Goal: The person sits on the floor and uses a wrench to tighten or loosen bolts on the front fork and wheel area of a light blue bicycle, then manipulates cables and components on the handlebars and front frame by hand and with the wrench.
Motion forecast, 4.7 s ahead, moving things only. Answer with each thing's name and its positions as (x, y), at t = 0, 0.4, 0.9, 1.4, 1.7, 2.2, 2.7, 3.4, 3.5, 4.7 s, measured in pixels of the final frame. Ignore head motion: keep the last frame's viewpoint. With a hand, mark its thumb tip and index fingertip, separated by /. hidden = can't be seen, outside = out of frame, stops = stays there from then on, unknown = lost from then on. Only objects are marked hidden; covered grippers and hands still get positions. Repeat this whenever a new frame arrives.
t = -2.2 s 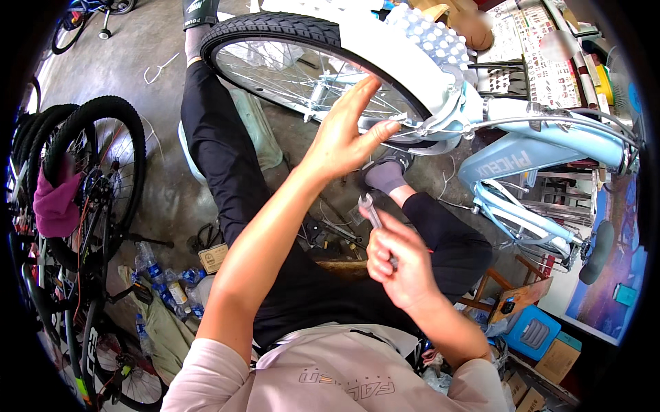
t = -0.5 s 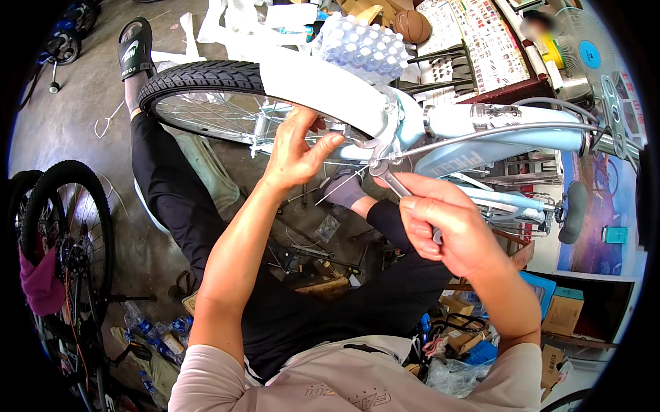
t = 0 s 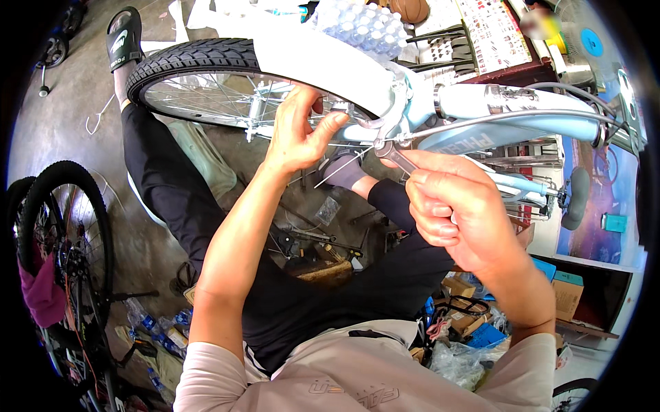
metal combination wrench: (411, 170) (410, 172) (410, 173) (417, 168) (417, 166) (410, 167) (399, 172) (389, 182) (393, 181) (343, 175)
left hand: (348, 119)/(330, 91) (348, 119)/(330, 94) (355, 157)/(336, 86) (360, 139)/(339, 95) (358, 127)/(336, 98) (356, 122)/(330, 100) (358, 120)/(332, 99) (357, 123)/(335, 97) (356, 123)/(335, 96) (349, 130)/(330, 105)
right hand: (417, 176)/(394, 178) (418, 176)/(386, 159) (412, 181)/(382, 172) (421, 169)/(400, 184) (420, 167)/(396, 182) (410, 170)/(387, 181) (388, 183)/(369, 174) (382, 191)/(363, 169) (387, 190)/(366, 167) (341, 173)/(341, 166)

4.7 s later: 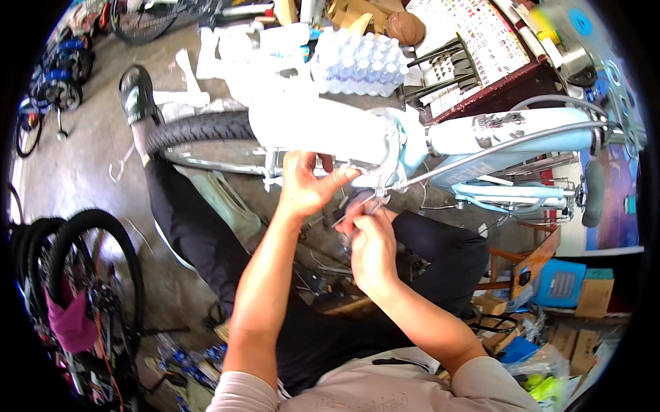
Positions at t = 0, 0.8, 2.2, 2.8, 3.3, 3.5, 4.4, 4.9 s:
metal combination wrench: (357, 217) (386, 213) (374, 210) (382, 205) (349, 246) hidden hidden hidden
light blue bicycle: (474, 149) (463, 143) (458, 142) (460, 139) (476, 139) (476, 138) (466, 148) (552, 163)
gray front brake cable: (516, 140) (500, 112) (494, 112) (491, 110) (503, 112) stops
left hand: (357, 174)/(337, 151) (347, 170)/(331, 144) (342, 169)/(326, 145) (344, 170)/(327, 148) (357, 191)/(335, 129) (355, 193)/(331, 129) (335, 190)/(310, 143) (439, 149)/(489, 94)
right hand: (355, 216)/(353, 209) (385, 186)/(374, 194) (342, 197)/(341, 191) (348, 195)/(349, 191) (359, 225)/(349, 229) (341, 234)/(336, 234) (349, 232)/(346, 233) (506, 170)/(493, 165)

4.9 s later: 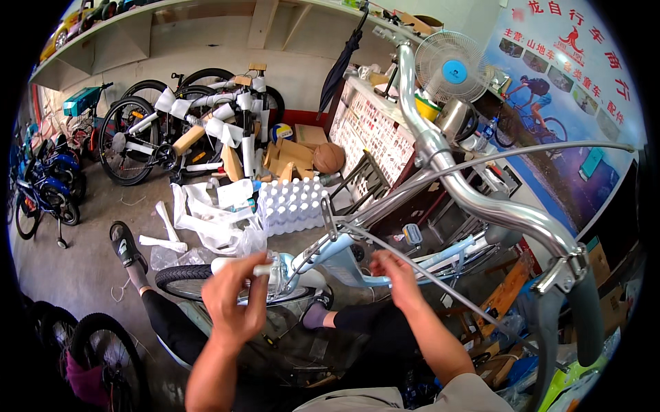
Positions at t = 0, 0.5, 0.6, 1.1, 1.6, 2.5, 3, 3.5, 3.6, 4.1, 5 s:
light blue bicycle: (340, 257) (340, 257) (340, 257) (340, 257) (340, 257) (339, 254) (331, 253) (327, 250) (325, 251) stops
gray front brake cable: (449, 170) (438, 163) (441, 155) (390, 118) (379, 120) (371, 141) (399, 134) (403, 135) (405, 135) (438, 120) (433, 122)
left hand: (262, 272)/(264, 253) (485, 80)/(470, 48) (476, 89)/(465, 50) outside outside (348, 22)/(340, 28) (369, 37)/(363, 37) (373, 34)/(376, 46) (373, 34)/(376, 46) (377, 33)/(382, 43) (394, 27)/(391, 40)
right hand: (386, 256)/(377, 257) (543, 145)/(522, 120) (524, 110)/(503, 100) (383, 44)/(370, 44) (361, 35)/(352, 43) (406, 24)/(409, 41) (417, 21)/(405, 18) (416, 32)/(399, 22) (415, 33)/(400, 24) (391, 43)/(396, 27) (392, 40)/(395, 29)

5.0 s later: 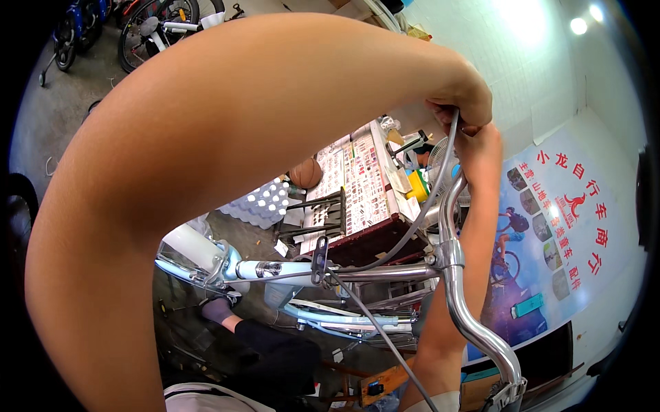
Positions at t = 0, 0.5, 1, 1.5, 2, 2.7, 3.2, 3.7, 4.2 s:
light blue bicycle: (278, 280) (292, 285) (297, 285) (296, 286) (294, 275) (285, 278) stops
gray front brake cable: (425, 209) (422, 238) (436, 258) (446, 249) hidden hidden (261, 272) stops
left hand: (464, 123)/(454, 131) (475, 144)/(460, 157) (459, 163)/(436, 175) (486, 155)/(447, 179) (249, 141)/(262, 184) (126, 277)/(133, 294) (138, 281)/(143, 299) (140, 289)/(141, 301) (136, 269)/(139, 280)
right hand: (451, 129)/(459, 122) (470, 133)/(454, 114) (465, 141)/(452, 115) (472, 135)/(455, 116) (486, 163)/(490, 147) (354, 310)/(355, 302) (346, 306)/(347, 297) (262, 326)/(258, 319) (191, 345)/(193, 344)

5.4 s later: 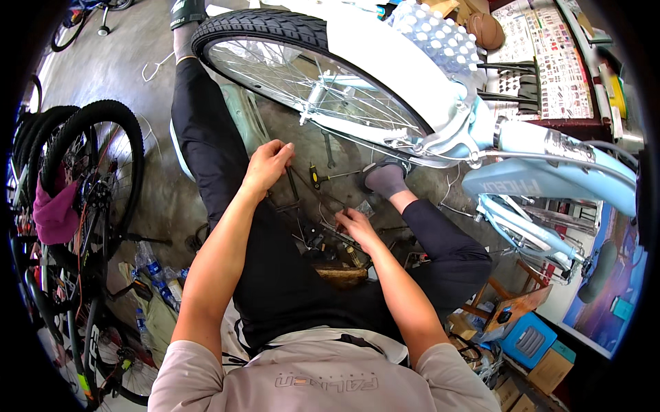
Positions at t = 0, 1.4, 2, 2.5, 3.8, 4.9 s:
metal combination wrench: hidden hidden hidden (342, 234) (410, 245) (504, 182)
light blue bicycle: (531, 160) (533, 166) (539, 175) (543, 171) (534, 166) (541, 155)
gray front brake cable: (562, 160) (562, 160) (562, 160) (562, 160) (562, 160) (596, 167)
left hand: (291, 145)/(291, 158) (401, 182)/(395, 84) (397, 175)/(411, 99) (396, 167)/(406, 95) (400, 128)/(395, 97) (395, 123)/(385, 95)
right hand: (339, 213)/(338, 217) (342, 230)/(343, 231) (336, 239)/(340, 240) (336, 237)/(340, 238) (395, 236)/(388, 238) (476, 155)/(467, 153)

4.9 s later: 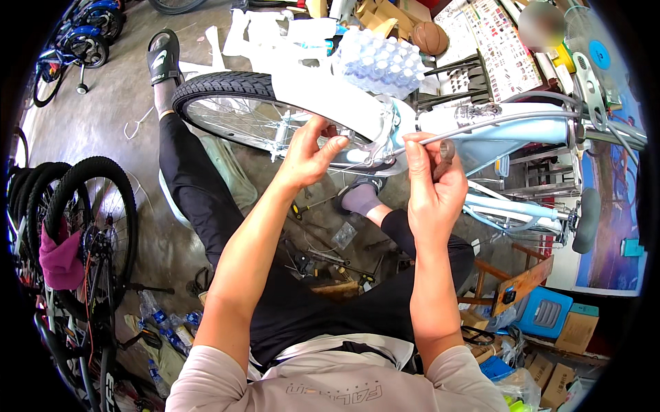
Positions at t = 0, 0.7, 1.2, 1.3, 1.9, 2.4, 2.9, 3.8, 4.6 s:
metal combination wrench: (441, 165) (372, 185) (353, 186) (356, 183) (356, 185) (382, 182) (376, 183) hidden hidden
light blue bicycle: (480, 134) (475, 143) (442, 148) (443, 149) (442, 152) (475, 142) (467, 139) (490, 145) (482, 138)
gray front brake cable: (505, 118) (507, 127) (621, 139) (624, 143) (628, 147) (521, 127) (510, 122) (619, 102) (613, 99)
left hand: (347, 144)/(336, 122) (349, 142)/(341, 129) (323, 149)/(322, 131) (326, 148)/(323, 131) (332, 160)/(326, 124) (363, 149)/(353, 121) (352, 150)/(341, 125) (339, 151)/(332, 124) (338, 150)/(332, 126)
right hand: (410, 149)/(404, 151) (350, 174)/(341, 173) (344, 179)/(332, 174) (343, 179)/(333, 173) (341, 180)/(333, 176) (370, 170)/(363, 170) (362, 172)/(350, 170) unknown

